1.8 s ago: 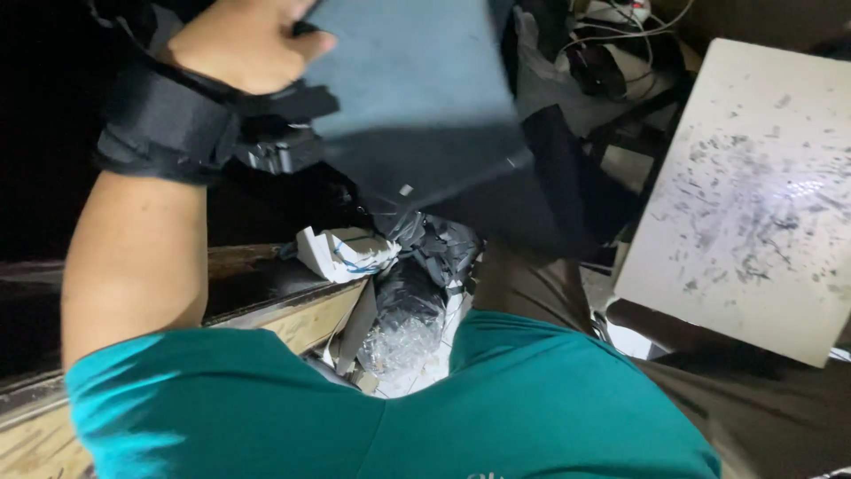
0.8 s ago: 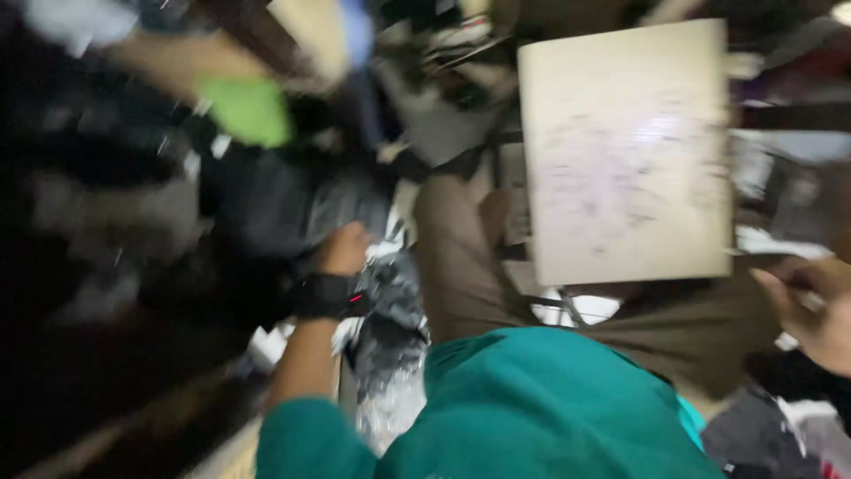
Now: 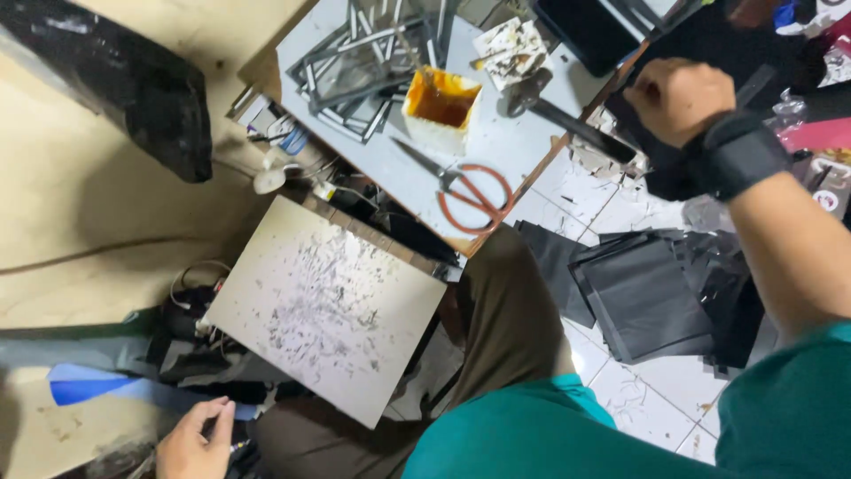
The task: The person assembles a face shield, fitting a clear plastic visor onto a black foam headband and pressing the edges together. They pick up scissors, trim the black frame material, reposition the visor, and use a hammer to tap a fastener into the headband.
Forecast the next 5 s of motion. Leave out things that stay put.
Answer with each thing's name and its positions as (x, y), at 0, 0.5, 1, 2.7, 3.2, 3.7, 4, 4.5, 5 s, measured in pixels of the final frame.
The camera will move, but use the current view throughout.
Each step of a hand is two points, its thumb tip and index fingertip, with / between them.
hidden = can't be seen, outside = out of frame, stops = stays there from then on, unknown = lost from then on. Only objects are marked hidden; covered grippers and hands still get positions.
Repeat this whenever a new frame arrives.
black leather panel with card slots: (645, 295) (645, 295) (645, 295) (742, 223) (776, 183) (765, 203) outside outside outside
left hand: (229, 409)/(225, 406) (284, 448)/(280, 453) (406, 332)/(398, 303) unknown
right hand: (628, 90)/(646, 89) (645, 104)/(659, 107) (655, 250)/(667, 261) (680, 257)/(663, 242) (698, 197)/(698, 192) (738, 254)/(725, 254) (821, 290)/(767, 270) outside unknown

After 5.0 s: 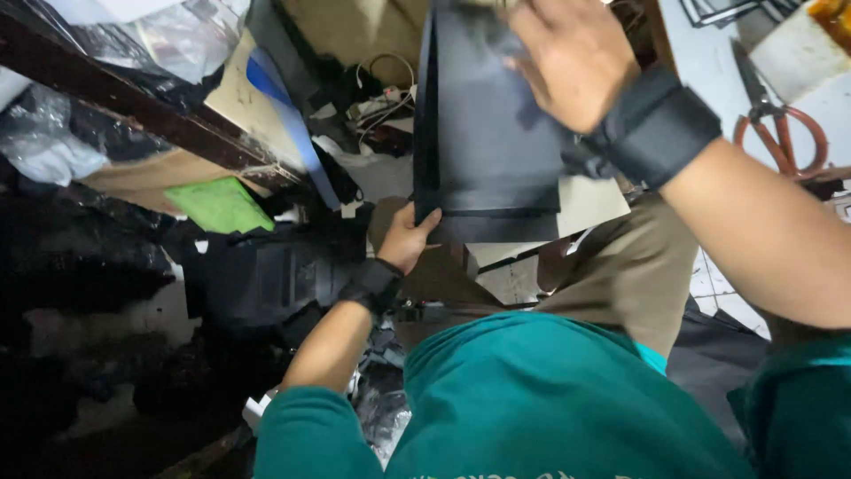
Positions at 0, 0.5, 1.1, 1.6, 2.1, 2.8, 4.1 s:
black leather panel with card slots: (489, 126) (471, 149) stops
red-handled scissors: (771, 117) (771, 117) (771, 117) (771, 117) (771, 117) (761, 125) (585, 208)
left hand: (437, 209)/(438, 200) (436, 231)/(410, 220) (454, 219)/(412, 165) (390, 65)/(345, 27) (441, 164)/(433, 140) (536, 180)/(522, 164) (542, 168)/(532, 169)

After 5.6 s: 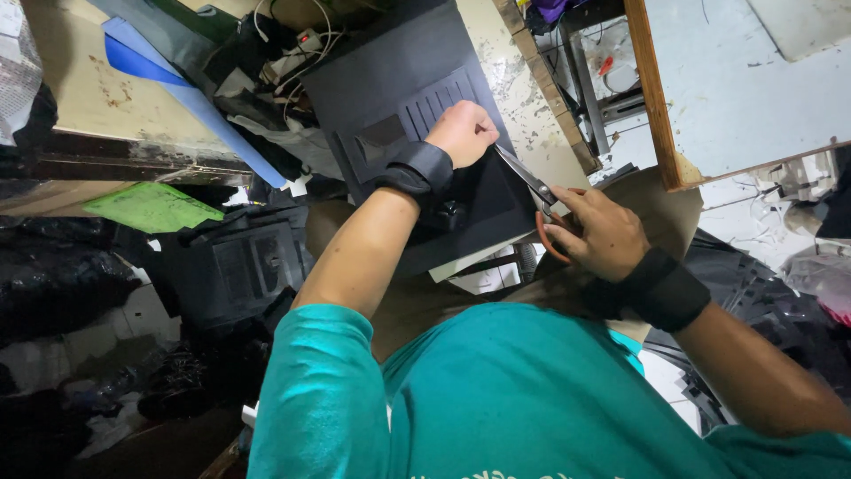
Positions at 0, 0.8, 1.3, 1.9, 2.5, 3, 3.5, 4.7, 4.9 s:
red-handled scissors: (547, 200) (547, 203) (556, 200) (553, 201) (552, 202) (554, 201) (552, 204) (578, 207) (571, 212)
left hand: (496, 133)/(495, 137) (503, 139)/(501, 143) (490, 136)/(490, 142) (491, 157)/(479, 158) (493, 162)/(481, 159) (486, 156)/(479, 163) (486, 159)/(480, 167) (506, 153)/(501, 145) (501, 152)/(491, 143)
right hand: (547, 230)/(551, 187) (548, 224)/(552, 186) (557, 220)/(559, 185) (561, 226)/(556, 187) (557, 222)/(555, 188) (560, 228)/(557, 189) (560, 226)/(557, 189) (579, 235)/(580, 193) (571, 239)/(574, 197)

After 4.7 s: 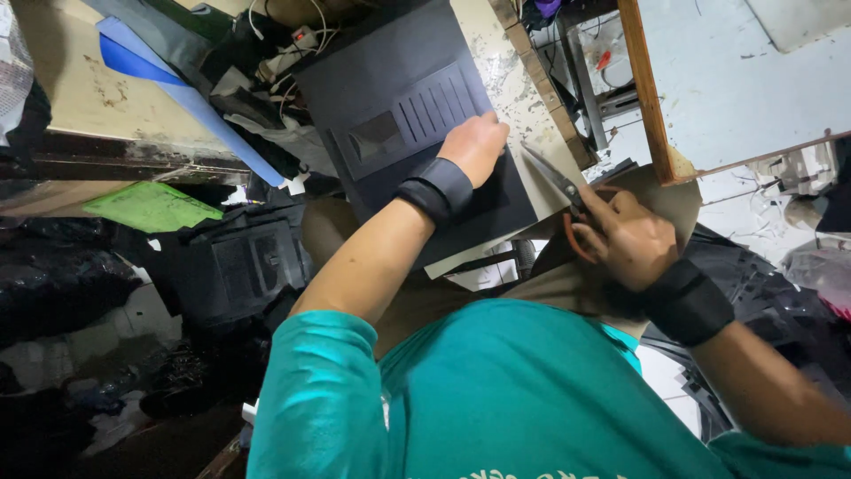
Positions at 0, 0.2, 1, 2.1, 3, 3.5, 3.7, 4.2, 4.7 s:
black leather panel with card slots: (412, 126) (417, 123) (418, 129) (422, 134) (421, 130) (421, 132) (420, 132) (421, 131) (439, 124)
red-handled scissors: (576, 202) (568, 207) (555, 198) (560, 189) (551, 182) (548, 181) (551, 180) (556, 178) (494, 198)
left hand: (504, 148)/(499, 141) (498, 147)/(489, 138) (449, 149)/(443, 140) (361, 178)/(348, 176) (363, 181)/(350, 180) (363, 181)/(350, 180) (363, 181)/(350, 180) (362, 180)/(349, 179) (384, 176)/(371, 174)
right hand: (577, 230)/(577, 188) (568, 234)/(571, 191) (563, 220)/(559, 185) (564, 217)/(565, 175) (548, 207)/(555, 172) (546, 203)/(552, 169) (551, 203)/(558, 169) (559, 204)/(558, 167) (512, 228)/(498, 191)

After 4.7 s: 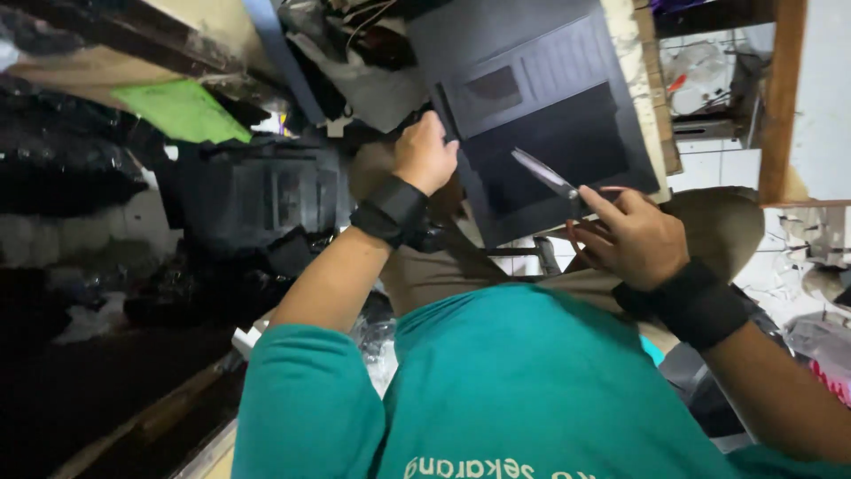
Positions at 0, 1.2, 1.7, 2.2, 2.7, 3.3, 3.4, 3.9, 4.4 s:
black leather panel with card slots: (529, 106) (530, 104) (528, 102) (527, 105) (527, 103) (511, 116) (512, 118) (507, 128) (507, 118)
red-handled scissors: (572, 194) (525, 188) (530, 186) (523, 193) (522, 191) (828, 209) outside outside outside
left hand: (456, 144)/(442, 139) (463, 164)/(459, 167) (464, 172)/(460, 173) (463, 169)/(457, 175) (462, 168)/(457, 174) (470, 111)/(470, 76) (479, 111)/(479, 69) (469, 107)/(451, 98) (462, 133)/(439, 138)
right hand: (579, 229)/(580, 188) (545, 222)/(532, 187) (556, 212)/(541, 185) (547, 218)/(534, 191) (544, 218)/(530, 189) (724, 239)/(778, 200) (832, 250)/outside outside outside

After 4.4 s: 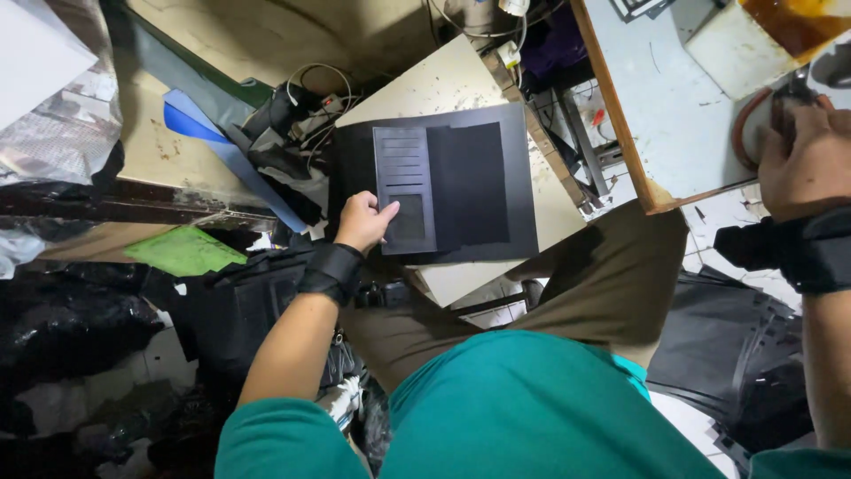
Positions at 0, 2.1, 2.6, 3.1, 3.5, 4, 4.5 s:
small white cigarette-like stick: hidden hidden hidden hidden (779, 16) (761, 26) hidden
left hand: (398, 205)/(379, 215) (376, 212)/(368, 212) (419, 199)/(409, 185) (479, 220)/(505, 201) (475, 209)/(493, 197) (470, 208)/(499, 191) (468, 209)/(474, 203)

